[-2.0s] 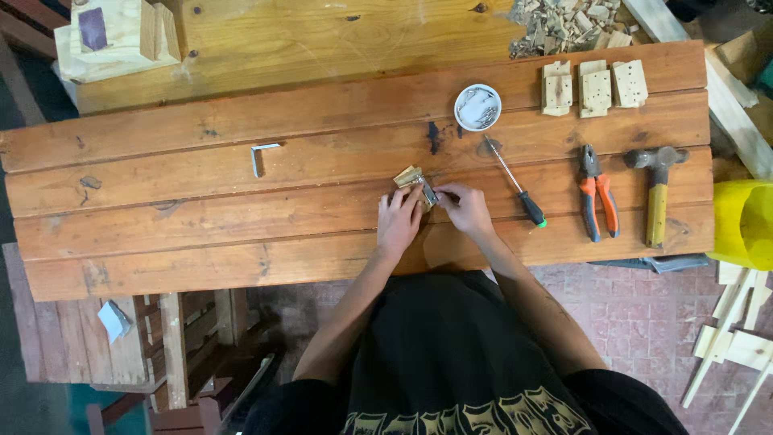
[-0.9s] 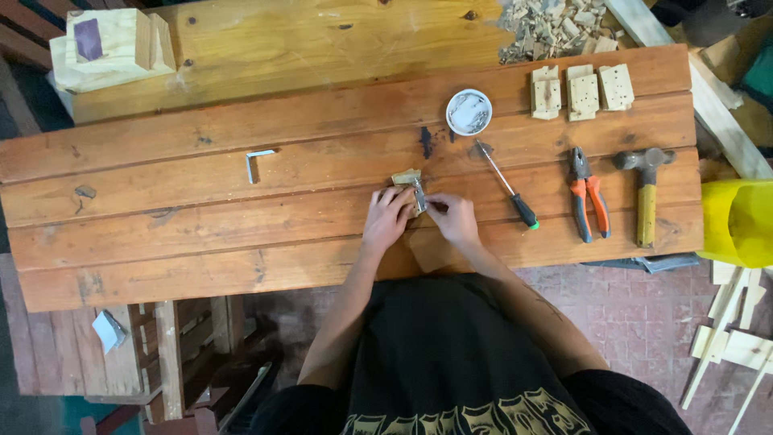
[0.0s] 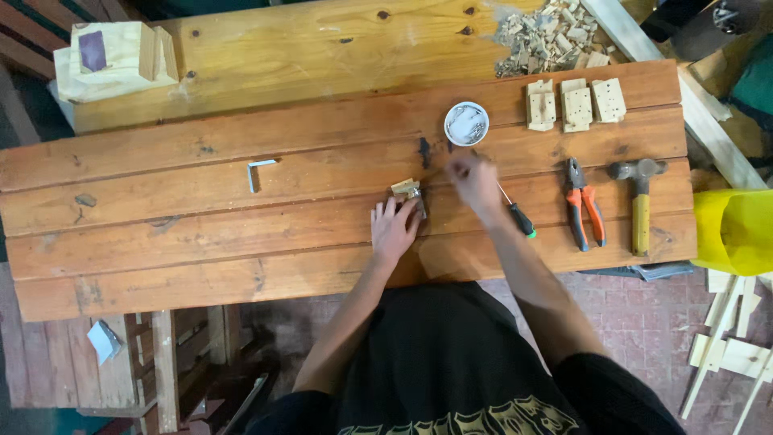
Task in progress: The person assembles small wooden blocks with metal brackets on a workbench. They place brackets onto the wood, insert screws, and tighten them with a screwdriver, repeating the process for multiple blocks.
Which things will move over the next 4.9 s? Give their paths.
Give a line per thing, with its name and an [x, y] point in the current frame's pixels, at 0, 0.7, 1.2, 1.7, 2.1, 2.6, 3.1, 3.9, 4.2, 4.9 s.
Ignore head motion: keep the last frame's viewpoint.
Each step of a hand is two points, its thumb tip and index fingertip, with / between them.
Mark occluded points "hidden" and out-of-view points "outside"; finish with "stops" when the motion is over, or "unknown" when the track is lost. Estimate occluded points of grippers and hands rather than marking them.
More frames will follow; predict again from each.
screwdriver with black and green handle: [508, 199] [508, 199] [508, 199] [508, 199] [508, 199] [508, 199] [513, 207] [445, 205] [448, 206] [432, 211]
right hand: [448, 171]/[448, 170] [435, 209]/[431, 206] [428, 214]/[427, 209] [428, 214]/[429, 210] [426, 213]/[427, 209] [433, 218]/[437, 214] [517, 225]/[536, 210] [440, 207]/[449, 193] [442, 209]/[453, 197] [425, 214]/[440, 205]

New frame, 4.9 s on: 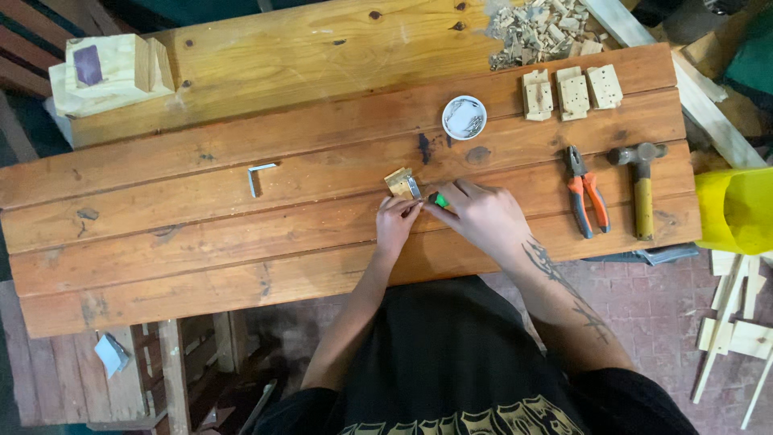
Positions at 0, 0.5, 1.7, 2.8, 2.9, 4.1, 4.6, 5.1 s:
right hand: [429, 202]/[444, 192] [432, 195]/[445, 184] [424, 196]/[442, 185] [452, 187]/[438, 193] [450, 188]/[438, 191] [443, 186]/[442, 200] [442, 187]/[437, 195] [442, 200]/[437, 198]

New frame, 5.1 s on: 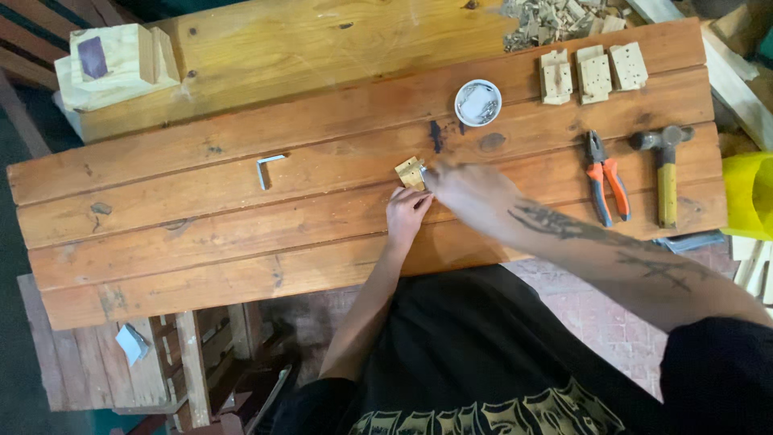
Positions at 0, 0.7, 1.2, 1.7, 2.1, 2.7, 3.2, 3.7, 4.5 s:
small metal screw: hidden hidden hidden hidden hidden [446, 153] [427, 171] [421, 170] [419, 173]
left hand: [433, 195]/[430, 197] [429, 195]/[426, 198] [429, 195]/[426, 199] [437, 190]/[432, 192] [436, 194]/[428, 182] [436, 198]/[428, 184] [436, 197]/[427, 186] [423, 181]/[420, 175] [422, 179]/[420, 177]
right hand: [453, 192]/[449, 189] [448, 190]/[441, 198] [440, 184]/[440, 191] [519, 188]/[524, 180] [484, 131]/[489, 127] [452, 148]/[452, 147] [428, 175]/[427, 174] [424, 178]/[426, 172] [515, 191]/[523, 177]

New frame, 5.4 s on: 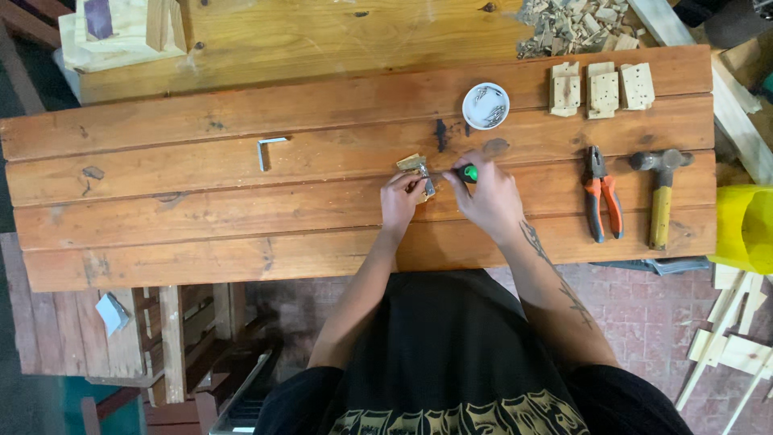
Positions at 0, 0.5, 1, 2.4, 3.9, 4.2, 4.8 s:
screwdriver with black and green handle: [455, 173] [444, 169] [436, 171] [449, 159] [437, 160] [438, 156] [431, 161]
right hand: [449, 174]/[463, 161] [447, 171]/[457, 153] [441, 175]/[436, 149] [440, 158]/[475, 152] [433, 171]/[443, 163] [435, 175]/[433, 170] [443, 172]/[439, 172]

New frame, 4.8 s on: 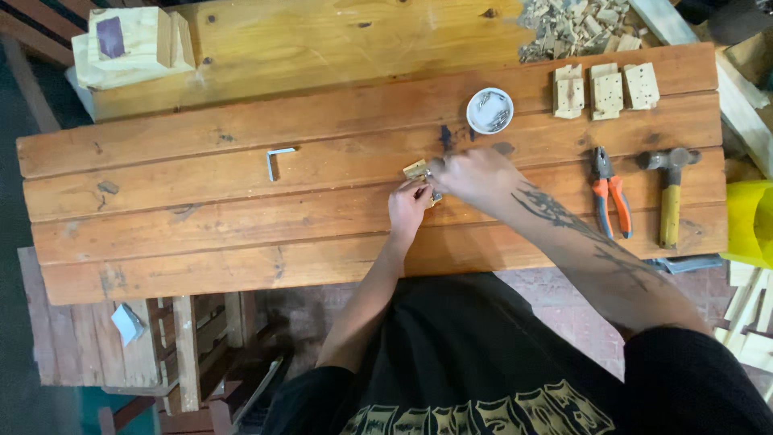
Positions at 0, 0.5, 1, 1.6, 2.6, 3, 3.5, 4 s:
screwdriver with black and green handle: [438, 167] [436, 174] [436, 166] [511, 179] stops
wooden block assembly with metal bracket: [422, 179] [421, 178] [421, 178] [425, 181] [361, 179] [349, 177] [345, 174] [341, 177]
left hand: [430, 185]/[429, 188] [429, 185]/[428, 191] [430, 187]/[428, 191] [431, 192]/[427, 189] [362, 172]/[348, 167] [359, 176]/[332, 158] [337, 164]/[330, 171] [375, 194]/[367, 186]
right hand: [451, 178]/[448, 178] [451, 177]/[448, 182] [451, 181]/[442, 185] [521, 192]/[532, 185] [382, 203]/[380, 180] [372, 196]/[371, 182] [367, 195]/[364, 180] [514, 126]/[535, 116]

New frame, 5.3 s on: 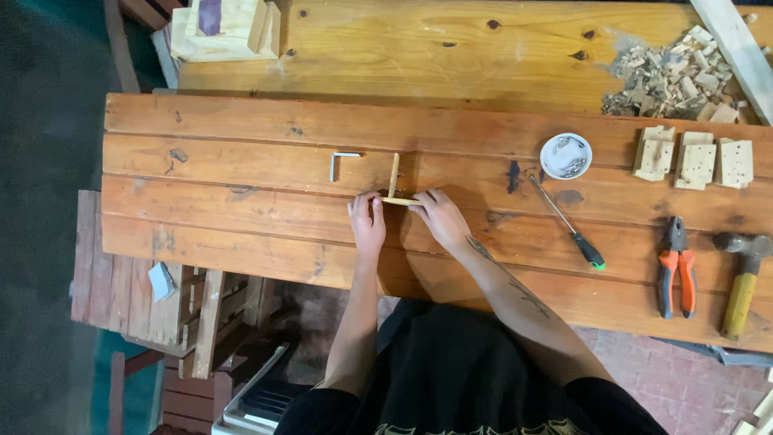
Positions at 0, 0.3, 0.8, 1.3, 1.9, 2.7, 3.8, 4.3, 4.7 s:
small drilled wooden block: [655, 156] [655, 156] [655, 156] [662, 158] [522, 210] [496, 233] stops
left hand: [376, 200]/[380, 197] [377, 201]/[378, 195] [382, 206]/[379, 196] [391, 218]/[375, 215] [493, 240]/[493, 222] [382, 182]/[370, 165] [394, 174]/[395, 149] stops
right hand: [411, 206]/[414, 197] [410, 209]/[414, 193] [410, 215]/[420, 194] [636, 171]/[671, 166] [531, 228]/[548, 209] [413, 219]/[415, 203] [403, 208]/[410, 200] stops

